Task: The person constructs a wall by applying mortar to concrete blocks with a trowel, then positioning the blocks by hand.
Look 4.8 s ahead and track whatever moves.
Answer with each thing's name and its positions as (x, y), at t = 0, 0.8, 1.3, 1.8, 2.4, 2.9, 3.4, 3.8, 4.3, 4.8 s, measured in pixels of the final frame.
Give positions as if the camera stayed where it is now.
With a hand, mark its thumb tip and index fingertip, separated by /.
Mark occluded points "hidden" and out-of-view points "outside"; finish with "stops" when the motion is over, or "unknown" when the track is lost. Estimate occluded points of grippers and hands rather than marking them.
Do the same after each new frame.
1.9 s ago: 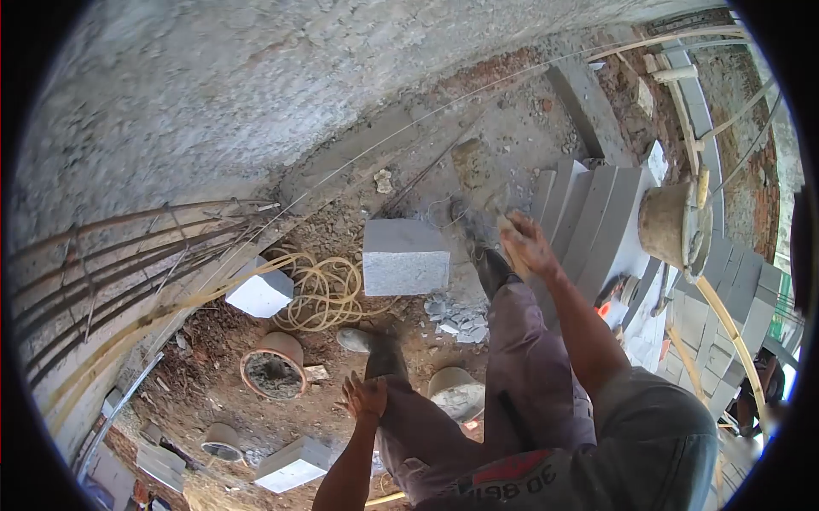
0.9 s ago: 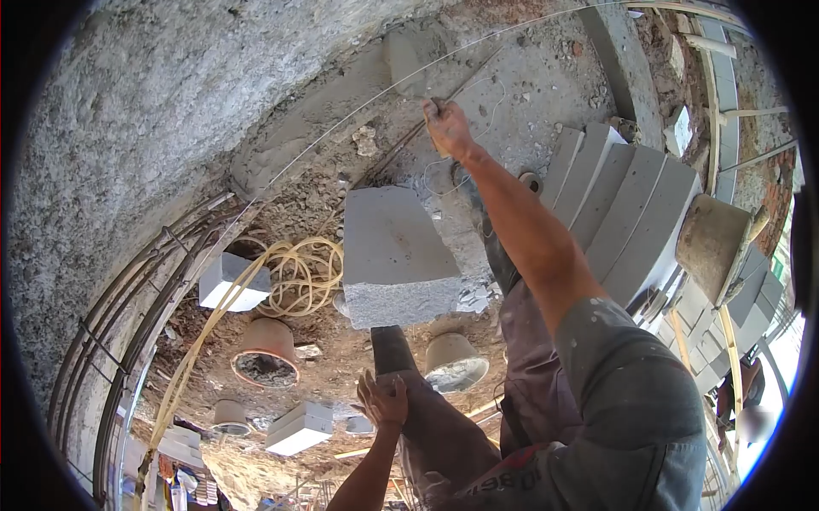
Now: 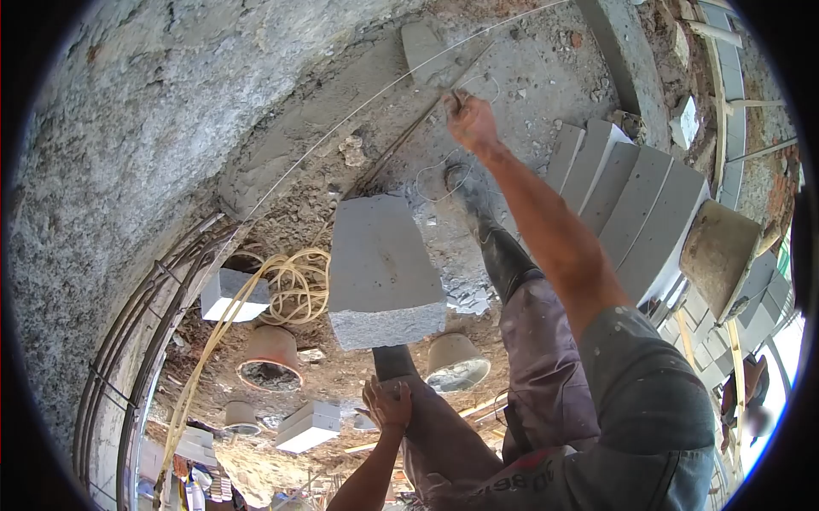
wooden-handled trowel: (433, 69) (275, 199) (445, 54) (449, 63) (477, 73) (444, 66) (488, 69) (434, 84) (430, 120) (355, 113)
right hand: (442, 102)/(448, 109) (321, 214)/(322, 208) (465, 96)/(472, 100) (469, 100)/(477, 105) (467, 93)/(463, 101) (447, 90)/(444, 100) (486, 82)/(480, 91) (432, 111)/(434, 120) (448, 150)/(449, 147) (374, 140)/(386, 146)

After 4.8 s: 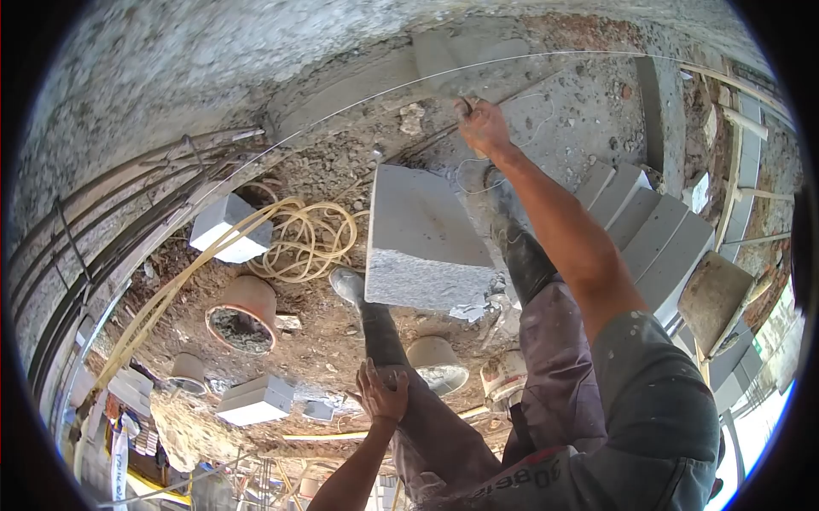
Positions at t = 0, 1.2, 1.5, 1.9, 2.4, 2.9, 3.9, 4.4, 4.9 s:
wooden-handled trowel: (445, 77) (528, 66) (473, 79) (473, 70) (483, 86) (421, 93) (516, 70) (508, 52) (535, 71)
left hand: (403, 376)/(367, 359) (414, 369)/(381, 351) stops
right hand: (456, 106)/(461, 117) (534, 94)/(531, 103) (487, 106)/(492, 116) (481, 90)/(483, 101) (484, 113)/(481, 120) (440, 120)/(442, 126) (521, 92)/(527, 99) (513, 79)/(519, 85) (538, 92)/(531, 98)

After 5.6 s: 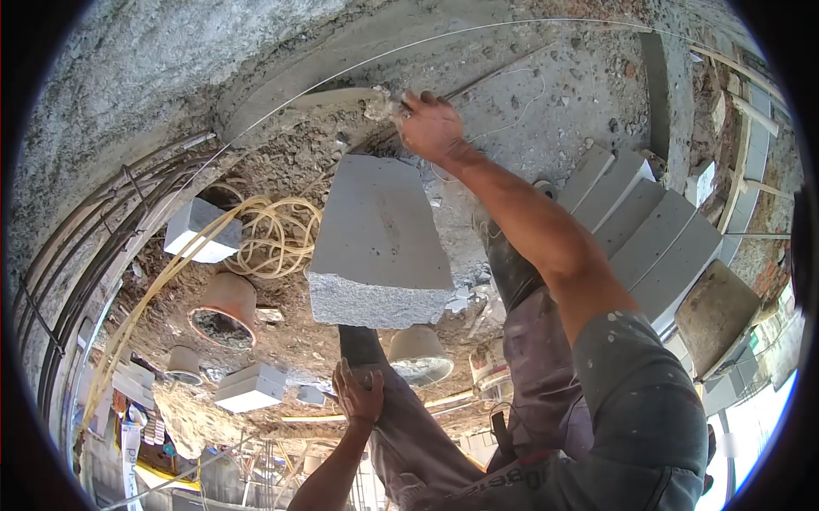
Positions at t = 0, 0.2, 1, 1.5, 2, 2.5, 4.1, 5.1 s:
wooden-handled trowel: (356, 98) (462, 67) (533, 67) (443, 99) (485, 183) (289, 413) (228, 392) (228, 392)
left hand: (380, 375)/(343, 357) (383, 373)/(345, 357) (408, 372)/(366, 362) (394, 379)/(350, 367) (380, 395)/(343, 381) (325, 405)/(319, 402) (303, 432)/(303, 417) unknown
right hand: (405, 127)/(396, 110) (504, 103)/(493, 83) (546, 91)/(538, 99) (457, 136)/(463, 135) (510, 248)/(528, 235) (341, 457)/(339, 439) outside/(241, 510) outside

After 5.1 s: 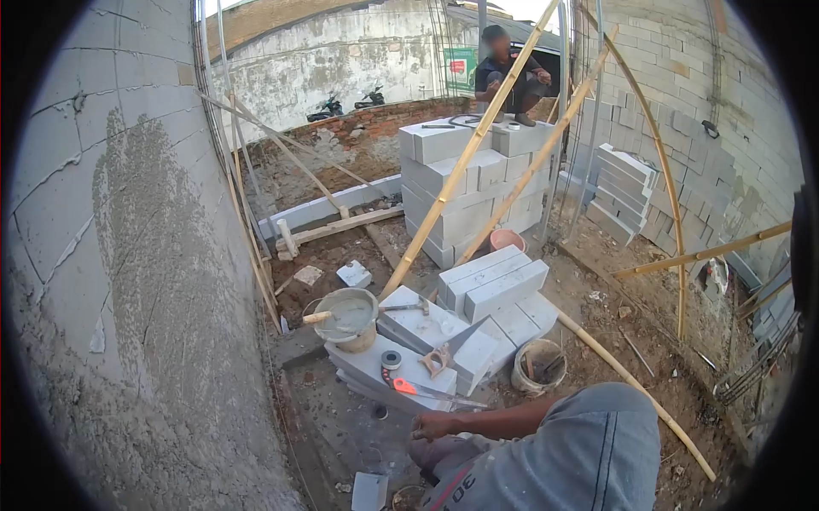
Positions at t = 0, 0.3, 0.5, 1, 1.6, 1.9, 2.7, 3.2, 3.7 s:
left hand: (307, 423)/(313, 415) (335, 455)/(341, 449) (354, 488)/(359, 484) outside outside (370, 507)/(376, 501) (366, 501)/(377, 492) (360, 481)/(377, 476) (343, 479)/(362, 473)
right hand: (410, 440)/(422, 441) (449, 448)/(458, 450) (444, 447)/(451, 448) (432, 479)/(437, 477) (423, 465)/(430, 460) (486, 443)/(497, 438) (525, 440)/(537, 439) (631, 388)/(633, 388) (692, 346)/(693, 352)

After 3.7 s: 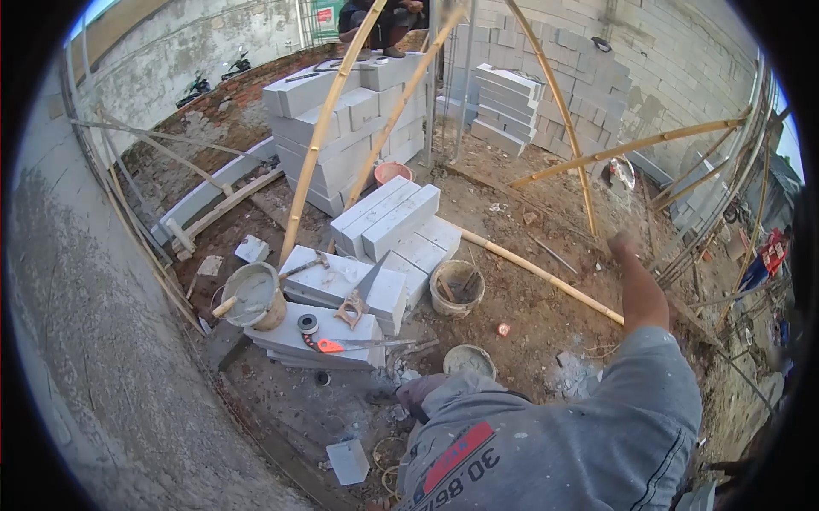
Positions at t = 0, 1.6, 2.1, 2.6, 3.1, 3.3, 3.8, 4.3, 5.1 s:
small cut concrete block: outside outside outside outside outside outside outside (413, 481) (421, 468)
left hand: (312, 461)/(325, 448) (452, 510)/(446, 495) (421, 471)/(434, 477) (463, 428)/(465, 417) (427, 475)/(424, 474) (428, 476)/(426, 476) (429, 473)/(427, 471) (440, 474)/(426, 460) (434, 470)/(442, 458)
right hand: (609, 240)/(612, 247) (390, 396)/(381, 392) (345, 435)/(338, 438) (369, 461)/(362, 463) outside outside outside (419, 486)/(425, 482) (426, 462)/(412, 478)

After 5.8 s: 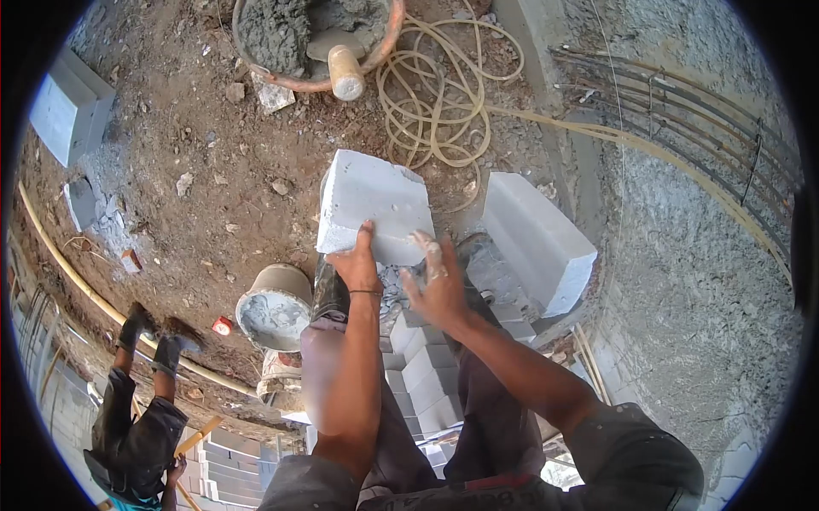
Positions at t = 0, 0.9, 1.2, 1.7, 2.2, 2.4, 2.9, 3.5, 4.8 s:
wooden-handled trowel: (339, 56) (337, 55) (377, 51) (420, 42) (419, 131) (512, 274) (348, 393) (254, 355) (236, 330)
small cut concrete block: (375, 208) (344, 214) (304, 223) (276, 198) (316, 166) (334, 162) (446, 169) (413, 175) (324, 283)
left hand: (370, 223)/(347, 224) (285, 263)/(301, 230) (238, 281)/(256, 225) (255, 244)/(282, 181) (394, 208)/(405, 190) (378, 205)/(405, 216) (473, 233)/(473, 201) (420, 231)/(415, 216) (368, 334)/(358, 320)
right hand: (409, 269)/(420, 230) (310, 51)/(328, 63) (400, 88)/(413, 81) (408, 108)/(423, 103) (423, 202)/(430, 188) (493, 326)/(488, 322) (338, 415)/(324, 412) (246, 369)/(237, 370) (222, 348)/(213, 340)

